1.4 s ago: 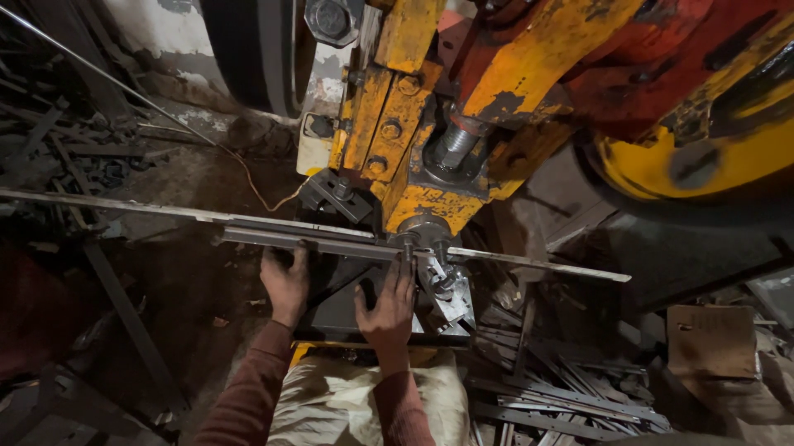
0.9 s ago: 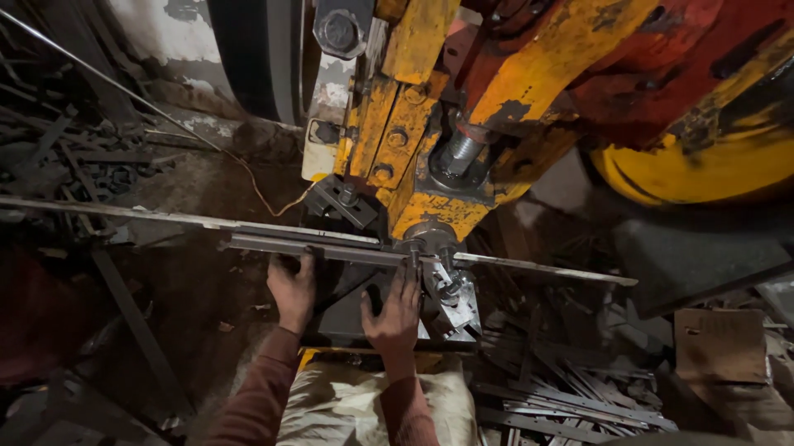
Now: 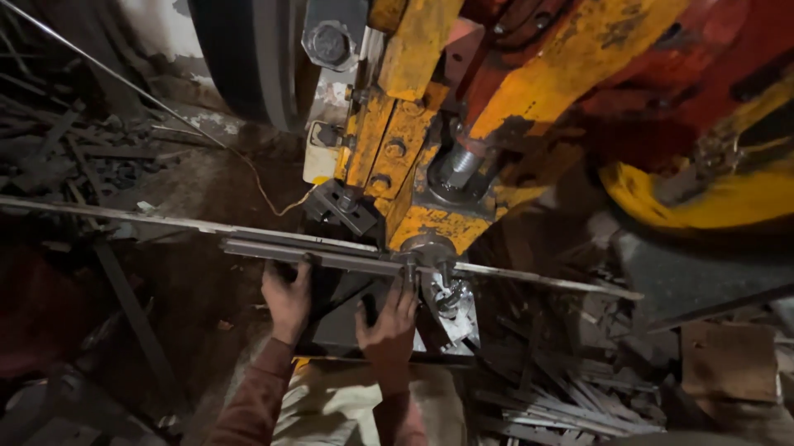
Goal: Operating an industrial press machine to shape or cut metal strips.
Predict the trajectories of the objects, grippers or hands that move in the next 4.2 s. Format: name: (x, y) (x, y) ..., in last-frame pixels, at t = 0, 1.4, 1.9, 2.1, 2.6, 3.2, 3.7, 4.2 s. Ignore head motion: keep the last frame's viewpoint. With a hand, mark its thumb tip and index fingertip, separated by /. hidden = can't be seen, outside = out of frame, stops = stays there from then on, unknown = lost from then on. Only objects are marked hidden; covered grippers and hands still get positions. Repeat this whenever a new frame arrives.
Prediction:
dark metal angle strip: (321, 256) (320, 261) (322, 259) (323, 260) (362, 265) (366, 269) (388, 274) (380, 275)
left hand: (304, 261)/(288, 255) (303, 260)/(291, 258) (288, 258)/(274, 250) (289, 259)/(278, 252) (319, 261)/(320, 262) (292, 263)/(268, 247) (290, 258)/(260, 247) (305, 270)/(275, 250)
right hand: (359, 309)/(399, 276) (357, 308)/(394, 275) (359, 305)/(391, 273) (360, 305)/(391, 274) (363, 306)/(391, 276) (367, 307)/(396, 280) (370, 316)/(405, 295) (376, 334)/(406, 312)

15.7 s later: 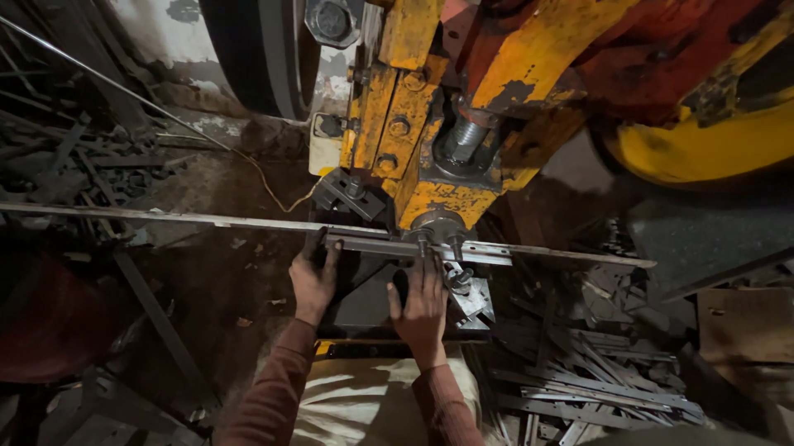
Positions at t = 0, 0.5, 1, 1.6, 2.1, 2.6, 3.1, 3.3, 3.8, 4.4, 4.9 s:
dark metal angle strip: (418, 249) (417, 248) (417, 248) (415, 248) (417, 249) (419, 249) (417, 251) (417, 249) (417, 250) (459, 253) (473, 251)
left hand: (337, 245)/(323, 228) (334, 246)/(322, 230) (335, 245)/(322, 228) (335, 246)/(321, 236) (336, 248)/(324, 240) (336, 248)/(324, 238) (337, 248)/(315, 235) (335, 249)/(317, 238) (340, 252)/(322, 245) (368, 273)/(361, 277) (395, 262)/(364, 269)
right hand: (392, 282)/(420, 254) (394, 281)/(421, 254) (394, 283)/(421, 254) (393, 281)/(420, 254) (395, 284)/(422, 256) (395, 284)/(419, 258) (397, 285)/(422, 257) (397, 284)/(422, 258) (478, 287)/(507, 280) (490, 252)/(492, 252) (490, 252)/(503, 248)

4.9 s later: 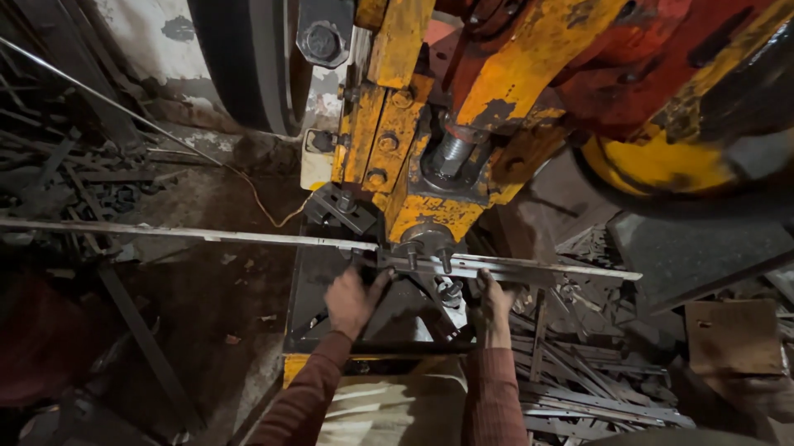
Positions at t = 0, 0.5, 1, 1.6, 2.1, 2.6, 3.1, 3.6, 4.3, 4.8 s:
dark metal angle strip: (466, 266) (466, 265) (467, 267) (465, 268) (467, 267) (466, 266) (466, 264) (467, 267) (468, 265) (594, 303)
right hand: (484, 268)/(497, 264) (485, 267)/(517, 258) (488, 269)/(489, 265) (488, 270)/(504, 264) (487, 268)/(482, 267) (487, 266)/(484, 265) (489, 268)/(508, 260) (488, 271)/(516, 261) (490, 271)/(503, 267) (607, 320)/(596, 299)

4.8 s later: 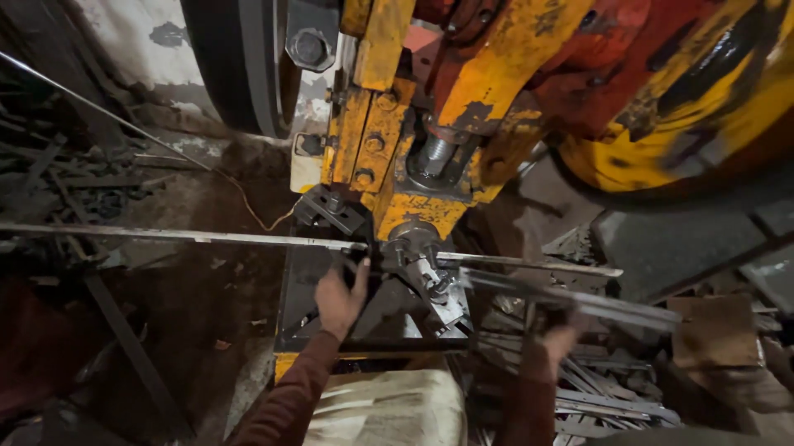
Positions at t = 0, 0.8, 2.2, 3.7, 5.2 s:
dark metal angle strip: (568, 300) (270, 270) (281, 247) (286, 246) (303, 244)
left hand: (372, 267)/(350, 272) (295, 269)/(304, 275) (312, 247)/(311, 254) (313, 247)/(313, 252) (328, 248)/(330, 259)
right hand: (580, 315)/(570, 296) (326, 318)/(339, 287) (352, 290)/(374, 258) stops

